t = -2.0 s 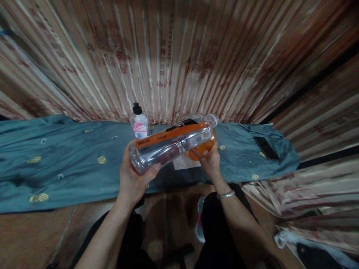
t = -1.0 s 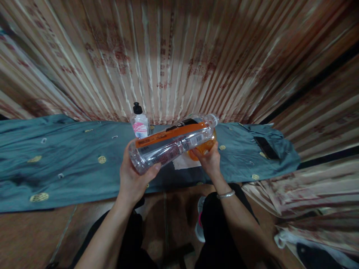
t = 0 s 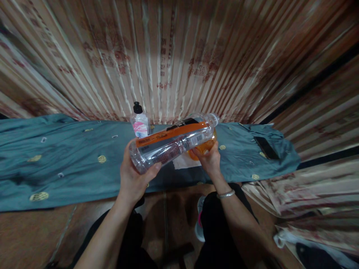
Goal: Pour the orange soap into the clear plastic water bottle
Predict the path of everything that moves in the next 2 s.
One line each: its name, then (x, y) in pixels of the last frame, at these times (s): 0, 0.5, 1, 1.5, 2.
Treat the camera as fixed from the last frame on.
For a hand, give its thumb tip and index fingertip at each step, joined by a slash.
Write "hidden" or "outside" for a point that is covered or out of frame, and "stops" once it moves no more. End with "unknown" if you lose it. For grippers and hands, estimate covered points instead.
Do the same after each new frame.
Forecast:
right hand: (193, 148)/(208, 138) (192, 148)/(208, 138) (191, 148)/(208, 137) (190, 149)/(215, 134) (216, 158)/(213, 156)

